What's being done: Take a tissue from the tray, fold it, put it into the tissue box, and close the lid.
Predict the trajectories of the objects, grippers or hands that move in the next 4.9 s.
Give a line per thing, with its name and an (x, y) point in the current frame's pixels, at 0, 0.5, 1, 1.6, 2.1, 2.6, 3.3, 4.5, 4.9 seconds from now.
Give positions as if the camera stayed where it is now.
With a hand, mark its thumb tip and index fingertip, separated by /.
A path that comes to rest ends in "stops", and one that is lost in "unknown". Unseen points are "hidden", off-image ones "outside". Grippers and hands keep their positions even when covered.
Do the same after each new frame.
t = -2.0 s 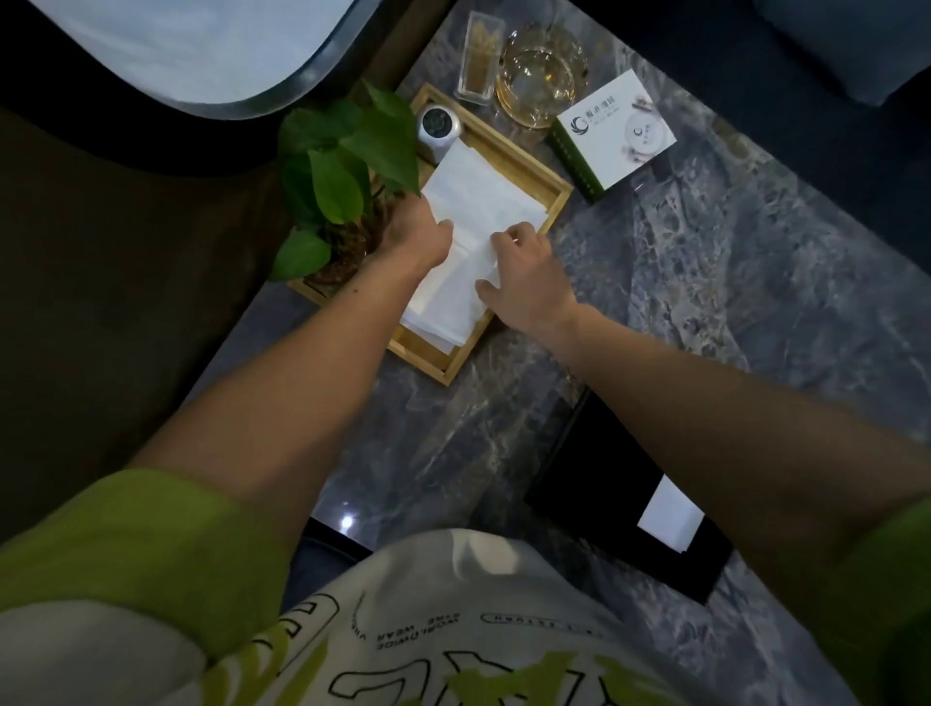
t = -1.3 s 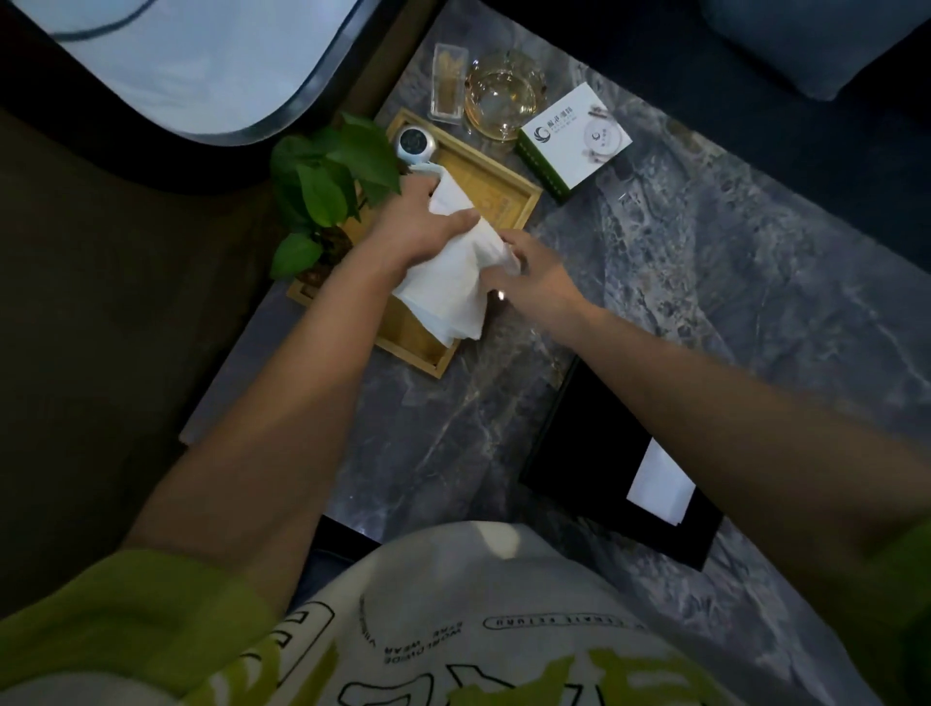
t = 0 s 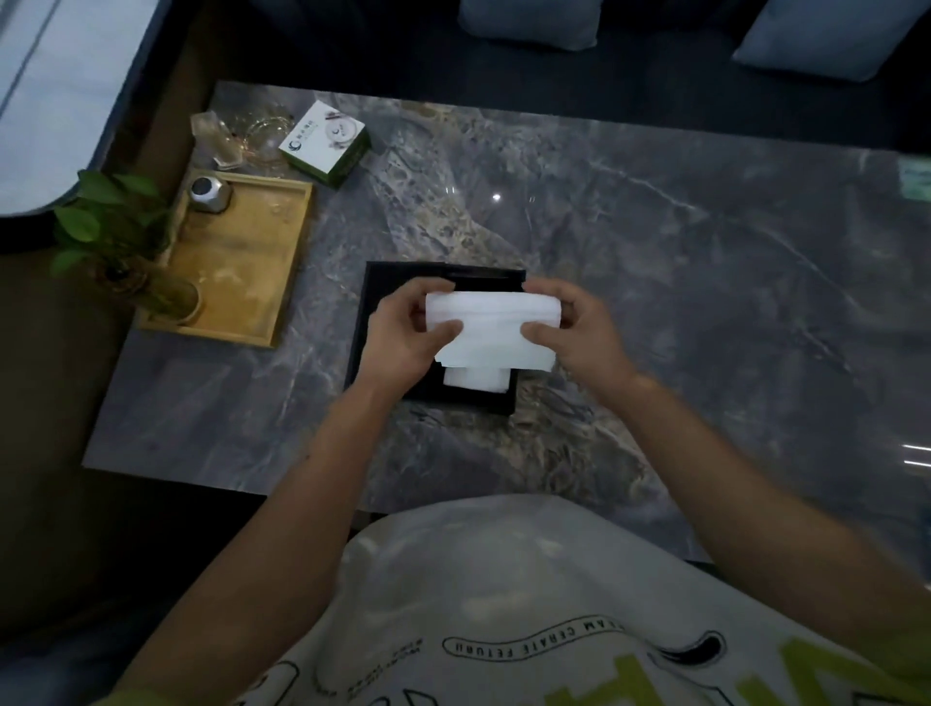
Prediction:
stack of white tissues: (493, 328) (530, 365) (439, 362) (404, 358) (424, 367) (440, 361) (459, 316) (455, 296) (460, 308)
left hand: (459, 325)/(447, 289) (471, 350)/(461, 321) (434, 345)/(433, 328) (423, 354)/(419, 354) (448, 353)/(450, 355) (453, 361)/(453, 359) (452, 346)/(461, 338) (468, 359)/(467, 335) (451, 381)/(461, 336)
right hand: (523, 330)/(525, 293) (534, 358)/(537, 327) (501, 353)/(501, 340) (485, 333)/(492, 338) (480, 326)/(483, 314) (477, 360)/(481, 343) (494, 337)/(502, 318) (490, 348)/(496, 302) (501, 359)/(486, 331)

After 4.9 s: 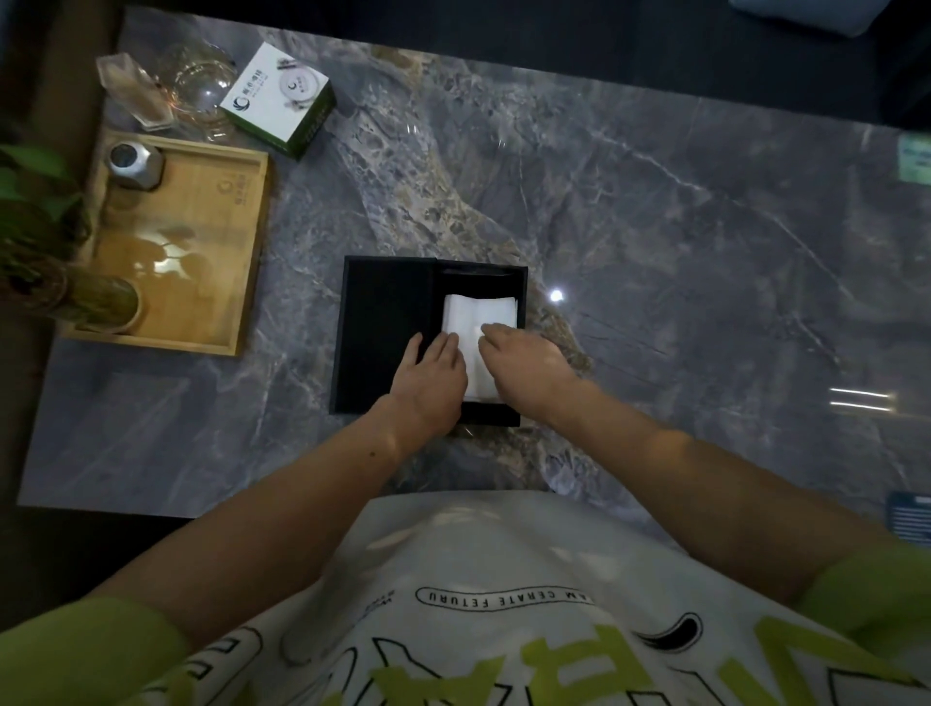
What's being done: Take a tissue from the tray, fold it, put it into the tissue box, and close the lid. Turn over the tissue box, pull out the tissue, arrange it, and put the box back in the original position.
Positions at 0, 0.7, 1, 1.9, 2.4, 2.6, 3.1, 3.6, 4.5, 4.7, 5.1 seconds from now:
stack of white tissues: (479, 342) (477, 345) (480, 358) (485, 379) (485, 379) (485, 379) hidden hidden hidden hidden hidden
black tissue box: (429, 338) (429, 338) (429, 338) (431, 340) (473, 347) (474, 341) (476, 343) (477, 345) (450, 360) (440, 358) (418, 367)
white tissue sheet: hidden hidden hidden hidden hidden hidden hidden hidden (439, 334) (426, 339) (414, 366)
left hand: (450, 393)/(457, 340) (451, 402)/(455, 348) (453, 385)/(461, 332) (325, 337)/(333, 335) (432, 334)/(411, 307) (487, 344)/(430, 302) (477, 370)/(436, 340) (473, 373)/(442, 340) (393, 298)/(432, 313) (403, 345)/(407, 318) (388, 389)/(372, 334)
right hand: (504, 368)/(485, 335) (486, 377)/(481, 336) (502, 369)/(493, 325) (517, 343)/(503, 361) (540, 331)/(509, 348) (554, 325)/(511, 343) (555, 327)/(510, 347) (526, 318)/(503, 341) (500, 301)/(473, 314) (473, 329)/(464, 309) (465, 392)/(465, 336)

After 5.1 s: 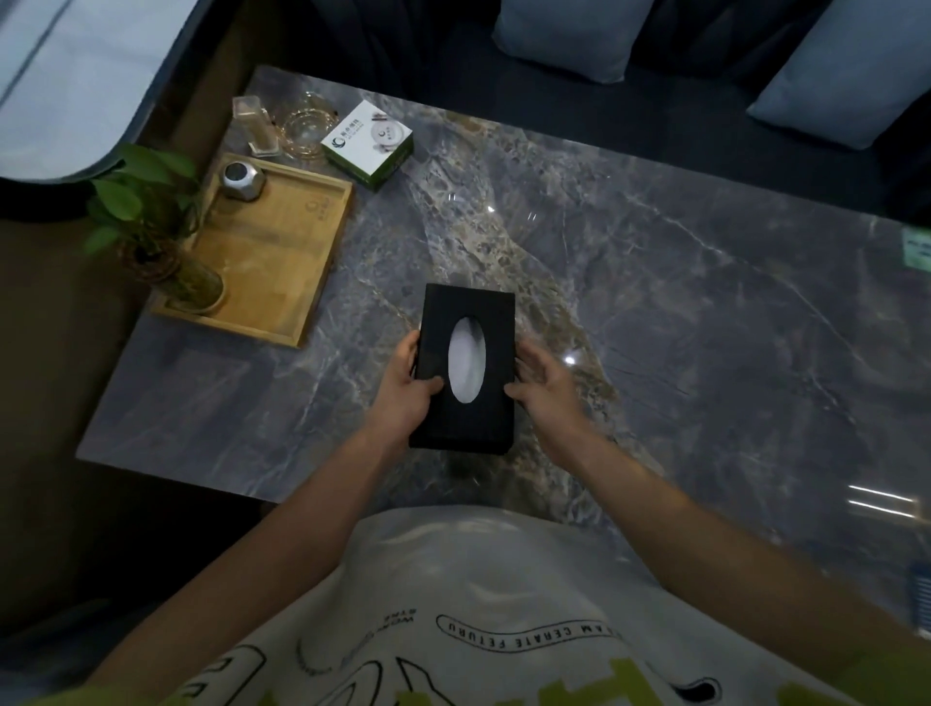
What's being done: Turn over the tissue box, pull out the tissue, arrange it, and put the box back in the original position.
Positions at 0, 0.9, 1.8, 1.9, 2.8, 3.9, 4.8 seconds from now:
black tissue box: (465, 368) (453, 389) (459, 387) (461, 387) (457, 387) (457, 391) (451, 392)
white tissue sheet: (467, 361) (446, 392) hidden hidden (453, 366) (435, 392) (446, 383)
left hand: (435, 385)/(426, 336) (426, 416)/(410, 376) (428, 413)/(412, 375) (426, 413)/(410, 375) (422, 419)/(413, 377) (418, 415)/(412, 377) (426, 391)/(422, 377)
right hand: (506, 395)/(509, 347) (449, 387)/(453, 382) (453, 393)/(461, 379) (453, 390)/(459, 381) (454, 401)/(463, 370) (439, 377)/(436, 381) (458, 378)/(457, 365)

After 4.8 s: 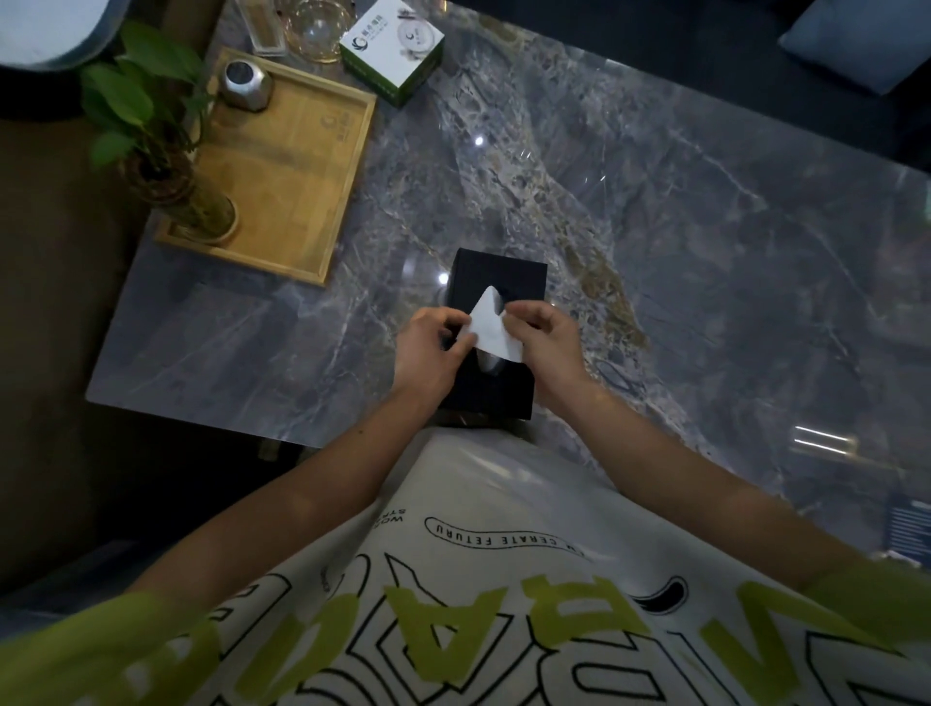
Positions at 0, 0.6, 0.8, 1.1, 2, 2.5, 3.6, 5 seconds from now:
left hand: (473, 335)/(467, 321) (483, 336)/(475, 321) (478, 330)/(477, 323) (494, 330)/(479, 315) (482, 337)/(471, 317) (486, 340)/(479, 317) (487, 334)/(489, 335) (478, 330)/(482, 328)
right hand: (506, 322)/(506, 309) (511, 321)/(517, 310) (512, 332)/(519, 312) (517, 342)/(519, 306) (504, 342)/(509, 329) (511, 335)/(520, 321) (503, 334)/(502, 328) (519, 319)/(513, 319)

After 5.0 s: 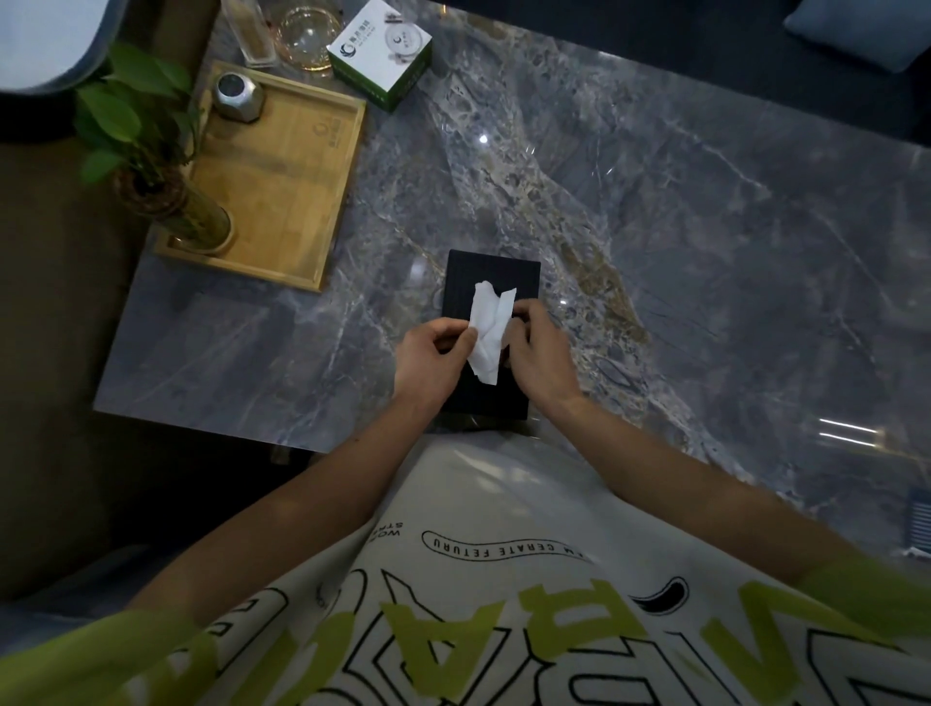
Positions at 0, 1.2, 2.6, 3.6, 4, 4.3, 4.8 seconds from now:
black tissue box: (487, 338) (487, 338) (490, 340) (423, 330) (336, 324) (252, 334) (170, 341)
white tissue sheet: (489, 330) (460, 322) (460, 329) (391, 308) (285, 303) (184, 319) (93, 334)
left hand: (469, 331)/(474, 329) (415, 318)/(425, 326) (406, 323)/(436, 329) (358, 336)/(366, 327) (264, 336)/(268, 323) (170, 354)/(173, 343) (105, 379)/(106, 369)
right hand: (511, 319)/(505, 319) (504, 339)/(521, 309) (521, 343)/(527, 313) (447, 336)/(456, 325) (361, 331)/(377, 319) (283, 345)/(304, 329) (199, 352)/(225, 332)

